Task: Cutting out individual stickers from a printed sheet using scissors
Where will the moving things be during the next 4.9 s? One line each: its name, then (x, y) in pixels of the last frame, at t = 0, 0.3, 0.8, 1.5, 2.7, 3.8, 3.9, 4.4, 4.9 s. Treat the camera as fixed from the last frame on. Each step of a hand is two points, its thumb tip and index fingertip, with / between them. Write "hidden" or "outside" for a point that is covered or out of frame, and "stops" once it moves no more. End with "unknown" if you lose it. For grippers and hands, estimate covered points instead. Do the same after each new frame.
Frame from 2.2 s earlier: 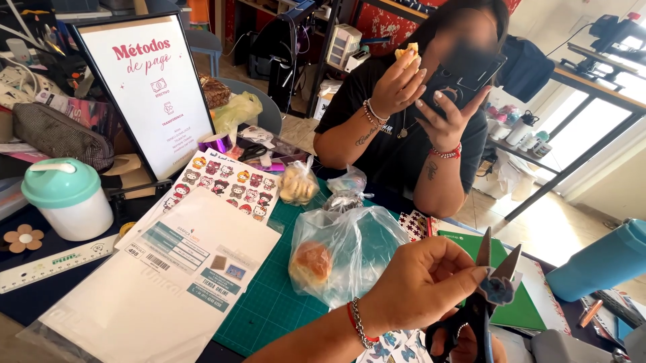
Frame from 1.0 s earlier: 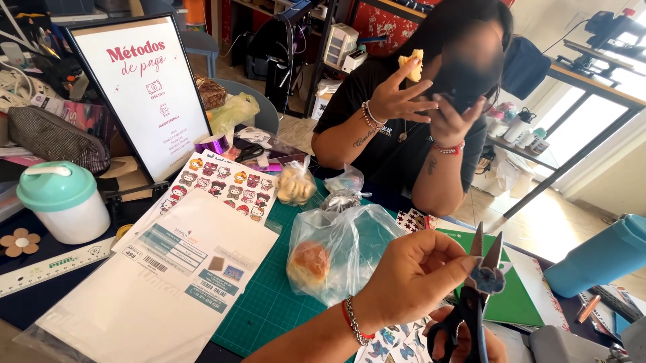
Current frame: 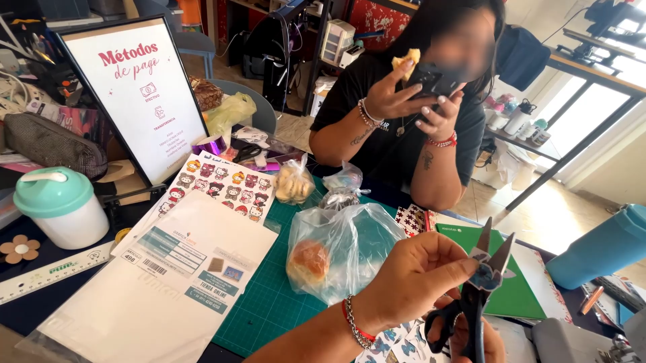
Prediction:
small blue cartoon sticker: (486, 275) (491, 282) (486, 280) (473, 270) (476, 271) (455, 256) (455, 256) (450, 252) (460, 241)
left hand: (471, 263)/(465, 268) (477, 273)/(470, 274) (475, 269)/(468, 273) (467, 256)/(464, 259) (470, 261)/(468, 258) (452, 245)/(453, 243) (451, 244)/(454, 240) (447, 240)/(445, 238) (459, 247)/(451, 233)
right hand: (465, 355)/(454, 294) (477, 357)/(464, 304) (481, 361)/(450, 299) (483, 362)/(446, 309) (487, 362)/(447, 308) outside/(454, 322) outside/(453, 324) outside/(453, 330) outside/(452, 320)

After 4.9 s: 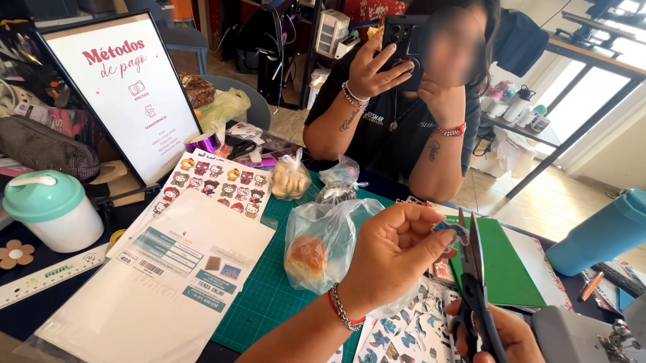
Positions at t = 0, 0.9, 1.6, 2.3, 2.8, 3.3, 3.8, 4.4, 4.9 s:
black-handled scissors: (473, 288) (473, 286) (469, 290) (468, 292) (469, 291) (503, 288) outside outside outside
small blue cartoon sticker: (451, 232) (455, 246) (451, 252) (445, 251) (449, 250) (450, 245) (500, 302) outside outside
left hand: (450, 237)/(442, 224) (457, 251)/(450, 243) (452, 261)/(451, 247) (446, 258)/(447, 244) (450, 258)/(447, 244) (448, 255)/(445, 246) (495, 304)/(506, 298) outside outside
right hand: (479, 355)/(447, 310) (487, 356)/(444, 308) (489, 356)/(443, 309) (489, 358)/(444, 315) (487, 357)/(445, 313) (497, 344)/(495, 294) outside outside outside

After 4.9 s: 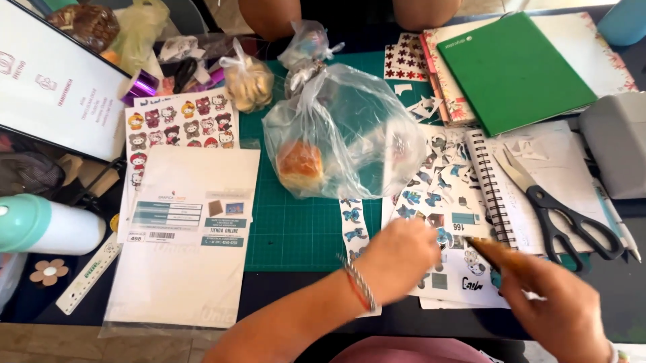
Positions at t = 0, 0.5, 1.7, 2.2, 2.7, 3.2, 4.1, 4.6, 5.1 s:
small blue cartoon sticker: (442, 237) (434, 231) (430, 234) (425, 236) (427, 232) hidden hidden hidden hidden
yellow and black squeegee: (495, 252) (441, 223) (432, 261) (439, 237) (437, 260) (431, 244) hidden hidden hidden
left hand: (434, 263)/(420, 265) (443, 300)/(441, 251) (411, 247)/(433, 221) (413, 243)/(429, 218) (411, 242)/(429, 216) (413, 235)/(428, 205) (404, 243)/(404, 232) unknown
right hand: (511, 278)/(494, 249) (459, 244)/(462, 240) (453, 275)/(436, 257) (461, 257)/(451, 240) (467, 277)/(445, 261) (465, 266)/(440, 240) unknown

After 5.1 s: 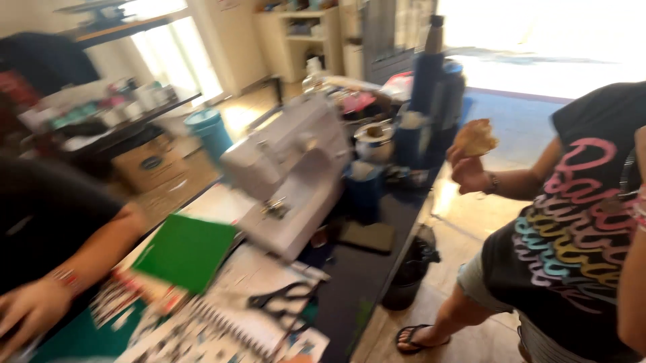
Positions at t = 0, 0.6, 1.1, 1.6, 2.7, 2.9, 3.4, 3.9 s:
right hand: outside outside outside outside outside outside outside (288, 328)/(278, 305)

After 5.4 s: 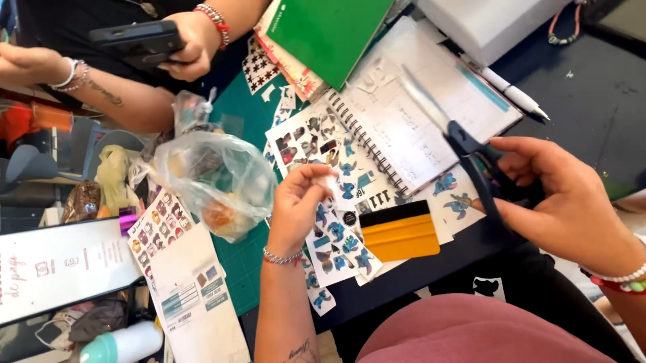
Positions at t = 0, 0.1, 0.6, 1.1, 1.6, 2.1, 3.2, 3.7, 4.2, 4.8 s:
black-handled scissors: (464, 144) (462, 142) (499, 122) (493, 122) (491, 124) (486, 132) (528, 94) (538, 91) (525, 94) (518, 99)
small white paper scrap: (332, 186) (353, 183) (391, 208) (505, 269) (537, 280) (541, 278) hidden hidden hidden hidden
bunch of white paper trimmings: (374, 77) (374, 77) (374, 77) (374, 77) (374, 77) (374, 77) (384, 76) (581, 274) hidden hidden
left hand: (324, 181)/(332, 171) (343, 191)/(348, 171) (386, 210)/(384, 196) (504, 271)/(502, 269) (534, 312)/(533, 308) (542, 307)/(544, 301) (428, 98)/(403, 61) (524, 274)/(547, 259) (338, 125)/(328, 110) (323, 135)/(320, 120)
right hand: (491, 201)/(495, 141) (494, 203)/(496, 141) (501, 198)/(514, 136) (504, 200)/(515, 141) (504, 203)/(513, 141) (500, 205)/(508, 146) (528, 164)/(566, 107) (533, 159)/(578, 105) (524, 162)/(568, 107) (519, 164)/(561, 109)

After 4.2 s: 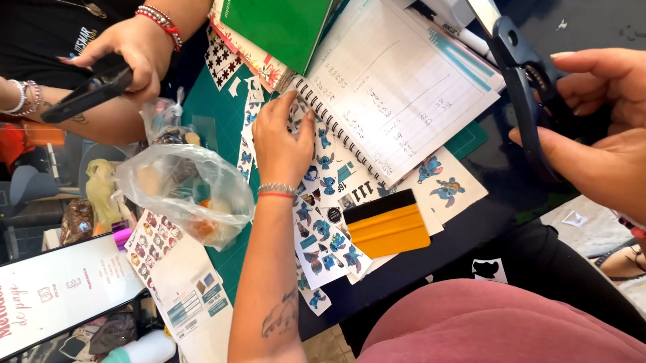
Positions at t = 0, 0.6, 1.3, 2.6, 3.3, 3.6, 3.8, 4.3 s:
narrow strip of blue stickers: (309, 287) (309, 287) (294, 269) (314, 236) (325, 221) (304, 144) (303, 129) (302, 128)
left hand: (307, 111)/(297, 95) (294, 124)/(289, 107) (287, 131)/(293, 119) (502, 285)/(557, 289) (340, 206)/(328, 173) (319, 190)/(310, 164) (346, 179)/(314, 142) (354, 185)/(340, 148)
right hand: (515, 130)/(563, 59) (510, 133)/(555, 62) (512, 128)/(555, 57) (522, 127)/(565, 59) (528, 135)/(564, 67) stops

